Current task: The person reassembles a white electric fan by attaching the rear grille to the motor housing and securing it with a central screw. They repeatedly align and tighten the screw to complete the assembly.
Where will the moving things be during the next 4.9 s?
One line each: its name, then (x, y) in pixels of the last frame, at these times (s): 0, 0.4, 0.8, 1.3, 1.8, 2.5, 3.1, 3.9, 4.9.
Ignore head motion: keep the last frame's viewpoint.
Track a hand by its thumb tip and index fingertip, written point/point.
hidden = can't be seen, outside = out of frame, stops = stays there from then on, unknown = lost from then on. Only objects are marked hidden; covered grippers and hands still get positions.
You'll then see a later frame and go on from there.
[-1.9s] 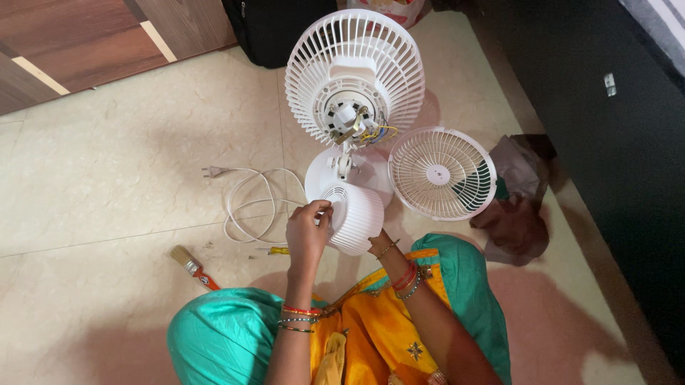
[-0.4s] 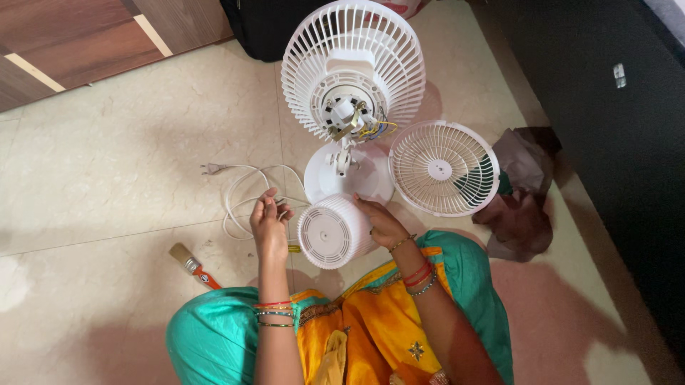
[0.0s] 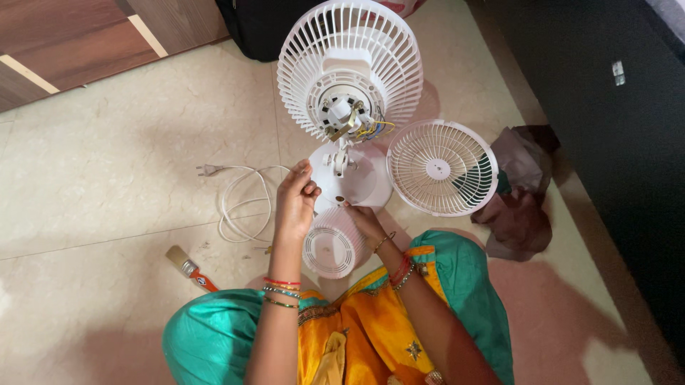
left hand: (308, 170)/(308, 161) (342, 141)/(327, 96) (338, 139)/(337, 100) (335, 141)/(325, 102) (332, 140)/(323, 124) (321, 143)/(324, 129) (315, 143)/(321, 142) (371, 261)/(324, 218) (369, 260)/(334, 205)
right hand: (345, 202)/(340, 209) (348, 207)/(346, 213) (344, 207)/(343, 213) (345, 206)/(346, 208) (378, 166)/(377, 158) (340, 139)/(338, 99) (351, 142)/(365, 98) (385, 137)/(384, 109) (386, 99)/(391, 99)

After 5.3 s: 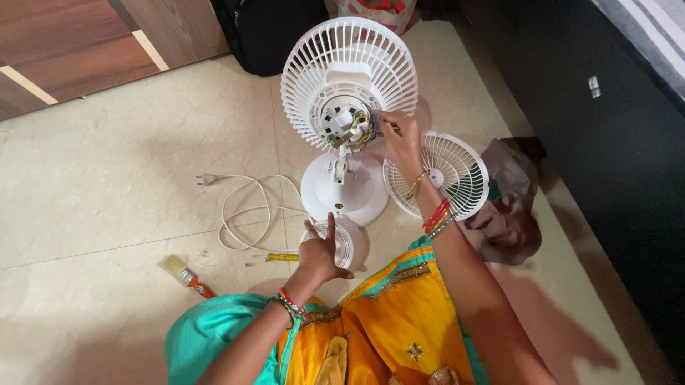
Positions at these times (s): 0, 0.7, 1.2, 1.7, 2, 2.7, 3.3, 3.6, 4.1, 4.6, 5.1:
white ribbed motor cover: (333, 242) (334, 158) (345, 117) (352, 128) (344, 122) (337, 127) (339, 121) (337, 123) (341, 126) (341, 121) (350, 117)
left hand: (350, 282)/(326, 212) (359, 201)/(294, 136) (382, 153)/(316, 98) (350, 155)/(333, 110) (342, 139)/(324, 104) (314, 144)/(299, 133) (308, 141)/(301, 127) (308, 148)/(299, 138) (313, 149)/(297, 127) (320, 153)/(296, 132) (335, 156)/(299, 124)
right hand: (382, 123)/(375, 115) (373, 128)/(376, 118) (409, 121)/(381, 112) (389, 131)/(390, 112) (374, 149)/(384, 114) (353, 151)/(376, 118) (355, 145)/(377, 116) (356, 141)/(373, 112) (353, 162)/(385, 117) (357, 155)/(384, 122) (377, 155)/(384, 127)

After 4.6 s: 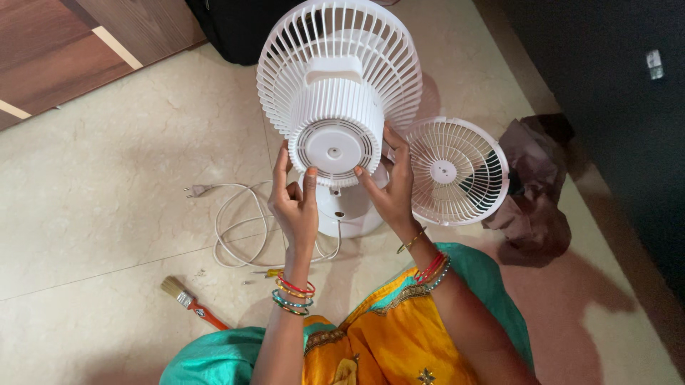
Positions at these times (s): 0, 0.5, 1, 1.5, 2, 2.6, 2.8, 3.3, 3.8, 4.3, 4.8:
white ribbed motor cover: (336, 132) (347, 127) (343, 138) (320, 160) (309, 155) (330, 158) (335, 143) (331, 140) stops
left hand: (315, 170)/(285, 147) (332, 177)/(287, 139) (322, 182)/(292, 141) (268, 173)/(280, 153) (251, 173)/(268, 154) (282, 183)/(279, 142) (296, 166)/(284, 133) (301, 149)/(283, 125) (298, 147)/(282, 125) (325, 170)/(296, 139) (322, 173)/(288, 138)
right hand: (358, 168)/(387, 127) (381, 166)/(388, 130) (381, 167)/(377, 143) (405, 153)/(373, 145) (384, 158)/(376, 143) (376, 145)/(376, 132) (390, 139)/(379, 129) (350, 168)/(380, 121) (350, 163)/(380, 129) (355, 157)/(374, 133) (358, 158)/(359, 149)

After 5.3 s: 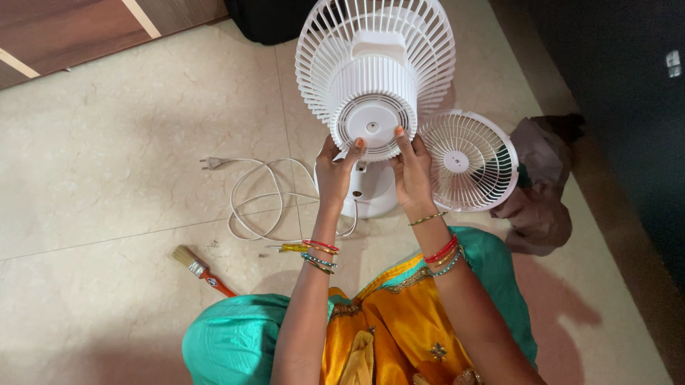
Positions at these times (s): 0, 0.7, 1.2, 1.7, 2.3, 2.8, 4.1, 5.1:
left hand: (363, 141)/(350, 128) (357, 132)/(332, 116) (355, 130)/(328, 111) (363, 141)/(329, 109) (366, 134)/(333, 108) (367, 134)/(333, 109) (319, 131)/(322, 123) (308, 138)/(305, 135)
right hand: (400, 133)/(398, 126) (404, 134)/(392, 130) (398, 140)/(387, 137) (381, 153)/(387, 136) (395, 112)/(427, 67) (381, 104)/(388, 63) (374, 101)/(386, 58) (372, 103)/(384, 60)

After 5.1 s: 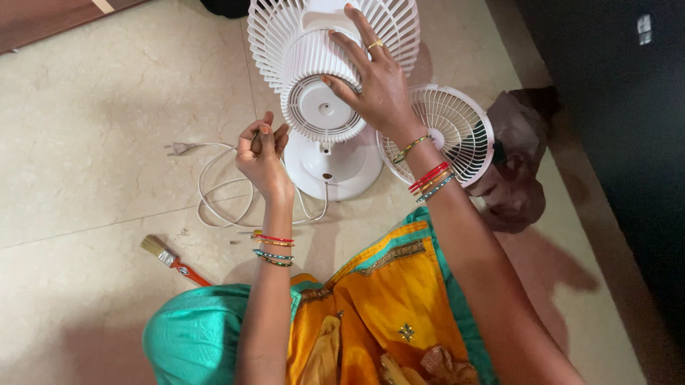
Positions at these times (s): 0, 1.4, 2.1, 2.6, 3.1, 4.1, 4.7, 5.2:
small dark screw: (257, 135) (324, 114) (328, 115) (330, 113) (330, 113) (326, 111) (333, 117) hidden
left hand: (265, 125)/(263, 122) (329, 118)/(319, 115) (332, 122)/(327, 116) (329, 122)/(327, 114) (327, 123)/(329, 112) (335, 115)/(322, 125) (334, 124)/(328, 119) (333, 161)/(330, 162)

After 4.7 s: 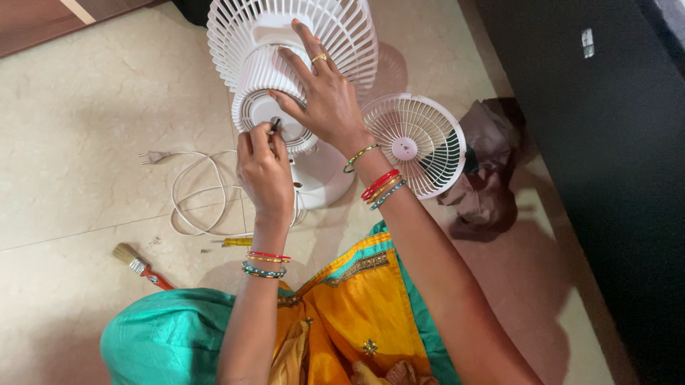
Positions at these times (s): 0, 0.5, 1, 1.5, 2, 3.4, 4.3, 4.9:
small dark screw: (276, 125) hidden hidden hidden hidden (280, 150) (272, 122) (272, 123)
left hand: (277, 133)/(271, 127) (285, 169)/(282, 170) (310, 257)/(305, 247) (315, 266)/(314, 265) (325, 270)/(325, 270) (279, 158)/(278, 148) (272, 130)/(268, 125) (273, 131)/(266, 129)

